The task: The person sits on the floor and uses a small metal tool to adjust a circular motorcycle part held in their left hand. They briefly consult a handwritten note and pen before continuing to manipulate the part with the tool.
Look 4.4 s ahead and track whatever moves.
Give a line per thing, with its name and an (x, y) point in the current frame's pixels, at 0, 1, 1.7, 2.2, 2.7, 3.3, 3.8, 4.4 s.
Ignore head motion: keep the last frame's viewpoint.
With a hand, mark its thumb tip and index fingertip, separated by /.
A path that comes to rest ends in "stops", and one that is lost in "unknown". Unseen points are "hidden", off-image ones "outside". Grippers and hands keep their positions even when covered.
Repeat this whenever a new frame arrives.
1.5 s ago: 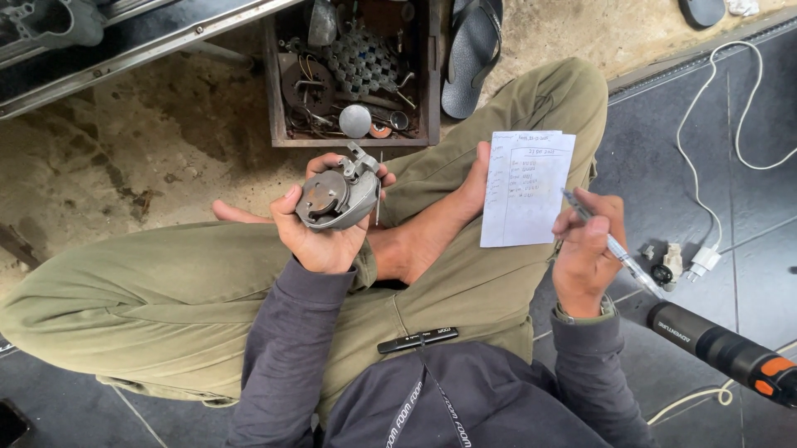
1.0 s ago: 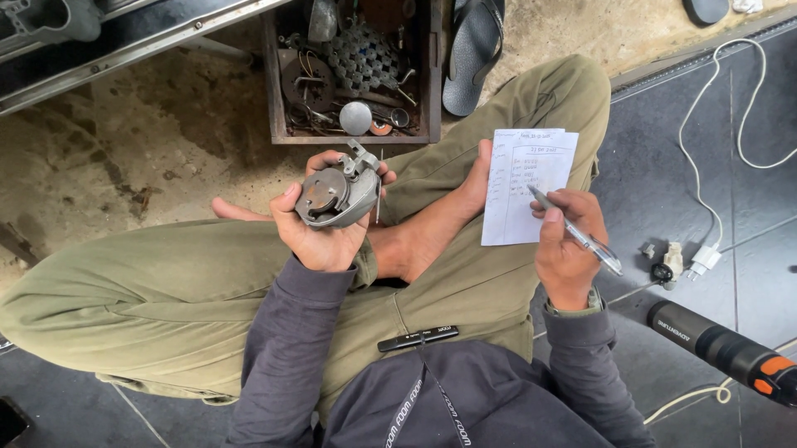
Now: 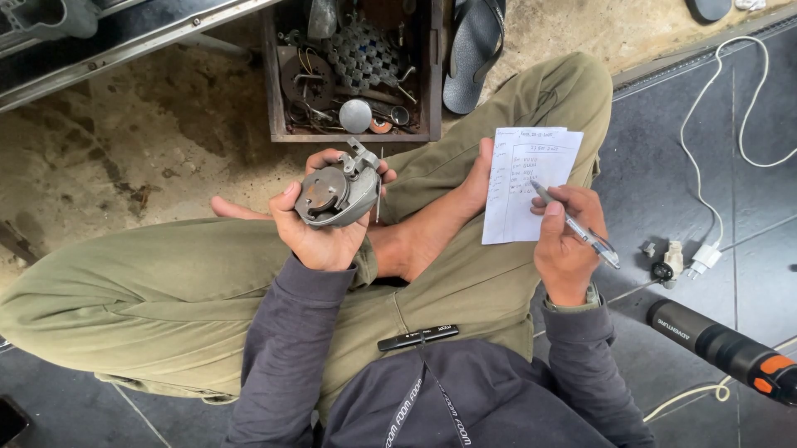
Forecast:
handwritten paper note: (530, 184) (530, 184) (530, 184) (522, 191) (521, 193) (605, 179) (598, 179) (604, 187)
clear silver pen: (574, 224) (584, 223) (601, 232) (574, 239) (579, 240) (647, 223) (626, 215) (609, 192)
right hand: (561, 205)/(555, 196) (573, 203)/(562, 194) (594, 210)/(585, 194) (547, 206)/(577, 201) (560, 207)/(582, 203) (637, 198)/(651, 193) (619, 208)/(629, 196) (603, 184)/(608, 180)

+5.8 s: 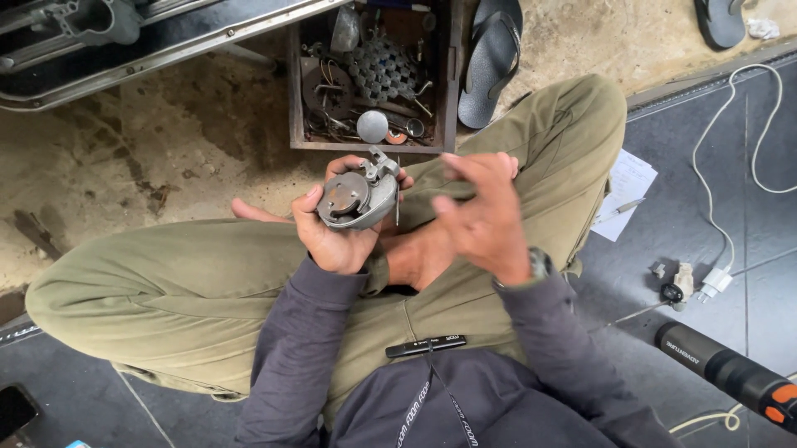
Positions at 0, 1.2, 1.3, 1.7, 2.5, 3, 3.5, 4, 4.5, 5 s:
thin metal rod tool: (397, 193) (458, 160) (470, 164) (460, 160) (442, 175) (439, 177) stops
left hand: (315, 188)/(359, 164) (319, 179)/(357, 160) (319, 178)/(356, 160) (320, 177)/(359, 158) (325, 176)/(362, 159) stops
right hand: (441, 194)/(450, 160) (455, 157)/(459, 154) (458, 155)/(468, 150) (451, 162)/(455, 156) (424, 174)/(427, 167) (419, 172)/(418, 166) (419, 172)/(416, 166) (421, 171)/(418, 168) (417, 176)/(410, 171) (416, 175)/(411, 172)

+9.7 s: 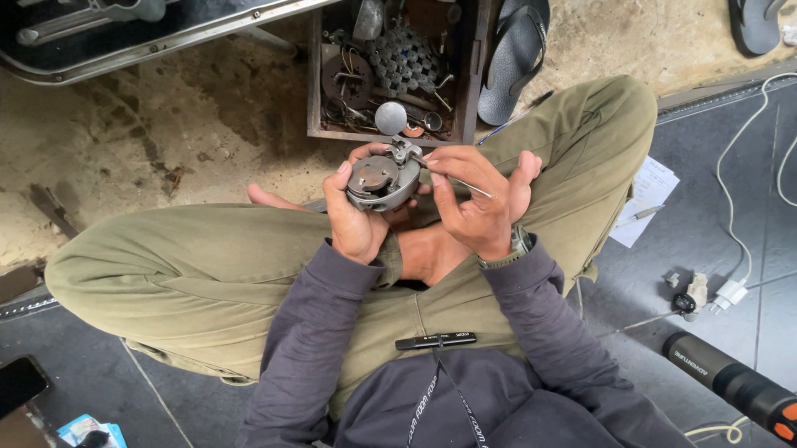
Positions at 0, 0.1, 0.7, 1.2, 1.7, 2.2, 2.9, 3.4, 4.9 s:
thin metal rod tool: (458, 180) (456, 180) (458, 179) (456, 177) (458, 170) (461, 170) (464, 167) (459, 164) (465, 169)

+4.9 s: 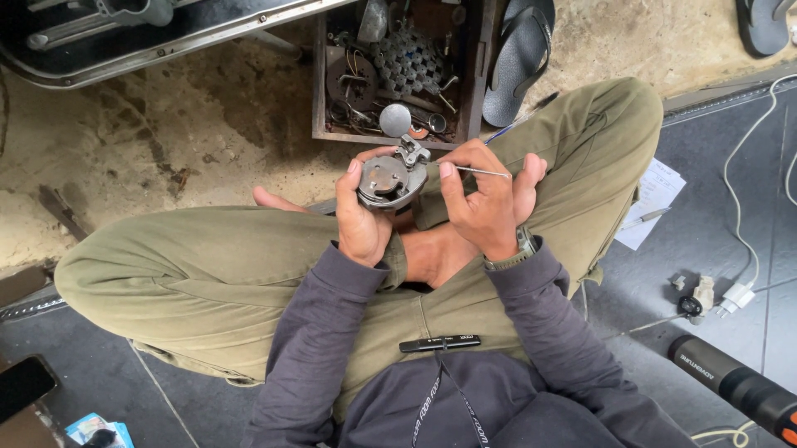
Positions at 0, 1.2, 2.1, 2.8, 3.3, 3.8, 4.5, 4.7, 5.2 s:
left hand: (354, 161)/(391, 145) (355, 163)/(389, 146) (352, 161)/(371, 140) (353, 162)/(374, 140) (354, 161)/(379, 139) (350, 160)/(390, 141) (359, 165)/(390, 145) stops

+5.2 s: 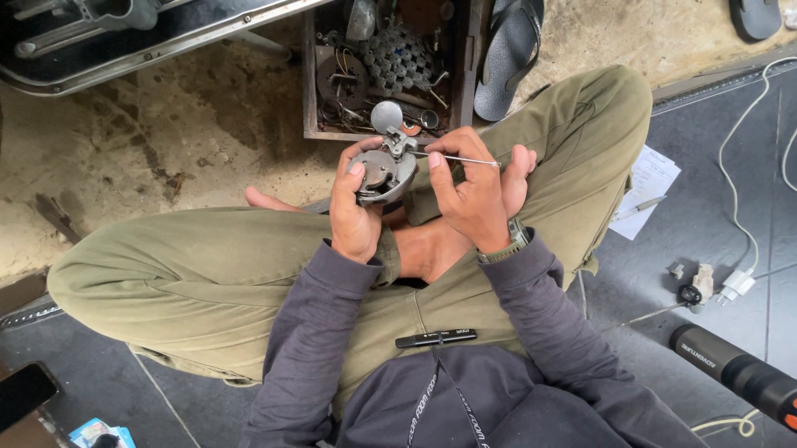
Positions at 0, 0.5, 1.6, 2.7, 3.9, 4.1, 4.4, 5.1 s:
thin metal rod tool: (455, 158) (450, 161) (455, 164) (454, 156) (473, 162) (470, 162) (463, 160) (464, 164)
right hand: (435, 149)/(428, 149) (433, 152)/(425, 151) (433, 152)/(424, 152) (440, 147)/(428, 143) (454, 152)/(440, 150) (455, 152)/(441, 151) (443, 153)/(433, 153) (437, 155)/(429, 155)

